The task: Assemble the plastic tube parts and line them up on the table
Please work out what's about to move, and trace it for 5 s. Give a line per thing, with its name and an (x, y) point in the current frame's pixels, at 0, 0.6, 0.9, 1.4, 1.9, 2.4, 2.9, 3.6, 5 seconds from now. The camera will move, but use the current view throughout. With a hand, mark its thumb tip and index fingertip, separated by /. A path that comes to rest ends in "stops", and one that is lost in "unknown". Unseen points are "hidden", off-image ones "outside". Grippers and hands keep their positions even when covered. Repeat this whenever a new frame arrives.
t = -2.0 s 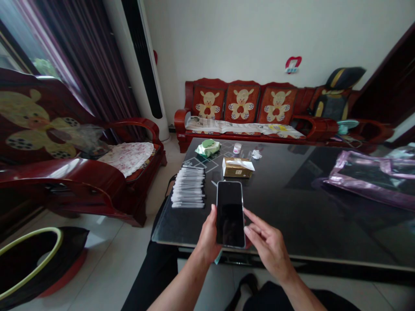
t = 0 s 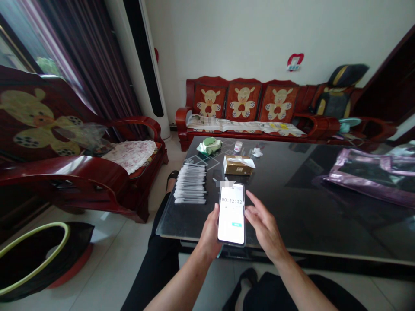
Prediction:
right hand: (248, 210)/(247, 193) (248, 210)/(247, 193) (248, 210)/(247, 193) (247, 210)/(247, 193) (247, 212)/(247, 194) (247, 211)/(247, 194) (247, 212)/(247, 194) (247, 213)/(246, 194) (239, 219)/(248, 193)

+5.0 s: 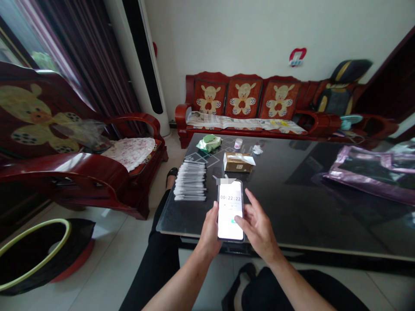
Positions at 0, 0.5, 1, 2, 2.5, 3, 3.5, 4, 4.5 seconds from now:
smartphone: (231, 210) (231, 211) (231, 212) (231, 214) (238, 221) (236, 219) (230, 213) stops
left hand: (218, 202)/(229, 202) (219, 203)/(230, 204) (218, 204)/(229, 204) (220, 204)/(231, 205) (226, 210)/(238, 211) (224, 208)/(235, 208) (218, 204)/(228, 204) stops
right hand: (238, 216)/(247, 191) (241, 214)/(246, 192) (241, 214)/(246, 192) (243, 211)/(248, 192) (247, 207)/(255, 189) (249, 207)/(254, 189) (242, 217)/(246, 190) (240, 218)/(246, 191) (238, 216)/(246, 191)

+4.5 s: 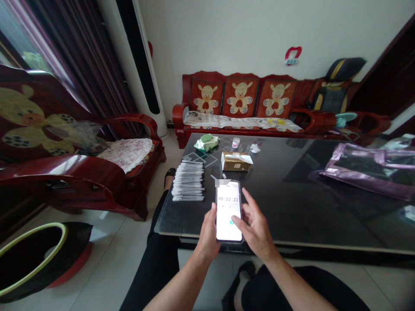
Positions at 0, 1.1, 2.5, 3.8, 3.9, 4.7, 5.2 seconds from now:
right hand: (235, 215)/(244, 190) (236, 216)/(242, 190) (241, 212)/(241, 191) (233, 217)/(241, 192) (233, 217)/(241, 192) (235, 215)/(240, 192) (242, 209)/(242, 192)

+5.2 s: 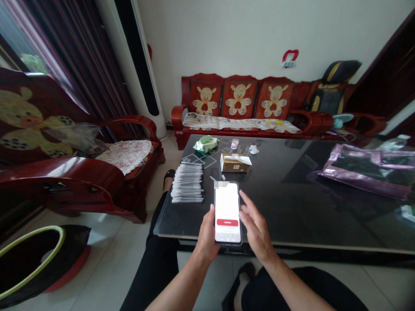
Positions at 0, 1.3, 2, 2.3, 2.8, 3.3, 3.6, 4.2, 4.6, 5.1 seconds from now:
smartphone: (228, 213) (224, 209) (222, 208) (222, 208) (223, 209) (223, 210) (224, 211) (231, 219) (233, 220) (238, 226)
left hand: (215, 206)/(226, 206) (212, 202)/(223, 203) (210, 202)/(220, 203) (211, 202)/(221, 203) (211, 202)/(221, 203) (211, 203)/(222, 204) (212, 204)/(223, 205) (218, 208)/(230, 212) (220, 209)/(230, 213) (226, 214)/(238, 220)
right hand: (242, 211)/(241, 194) (235, 222)/(238, 191) (234, 227)/(234, 192) (231, 232)/(234, 193) (233, 227)/(234, 193) (239, 216)/(238, 191) (242, 211)/(239, 194) (240, 211)/(244, 192) (243, 208)/(245, 191) (250, 201)/(254, 188)

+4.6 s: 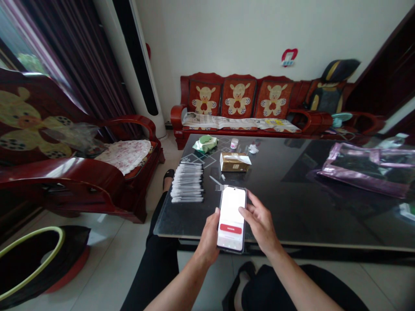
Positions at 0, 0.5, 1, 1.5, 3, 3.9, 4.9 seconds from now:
left hand: (219, 208)/(230, 213) (225, 213)/(237, 220) (217, 205)/(227, 207) (216, 205)/(226, 207) (220, 209)/(232, 211) (216, 205)/(227, 206) (216, 207)/(226, 209)
right hand: (242, 208)/(245, 190) (250, 201)/(253, 187) (238, 212)/(241, 190) (233, 219)/(243, 190) (243, 210)/(246, 188) (231, 219)/(242, 189) (231, 220)/(243, 190)

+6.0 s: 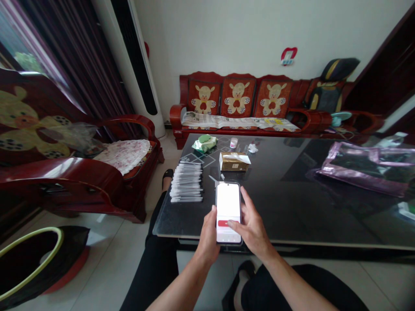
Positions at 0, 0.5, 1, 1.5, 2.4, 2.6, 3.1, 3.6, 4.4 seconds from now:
right hand: (230, 219)/(242, 190) (230, 220)/(243, 190) (230, 220)/(243, 189) (241, 209)/(247, 187) (238, 212)/(242, 189) (238, 212)/(243, 189) (237, 214)/(242, 188) (240, 208)/(248, 185) (234, 215)/(239, 188)

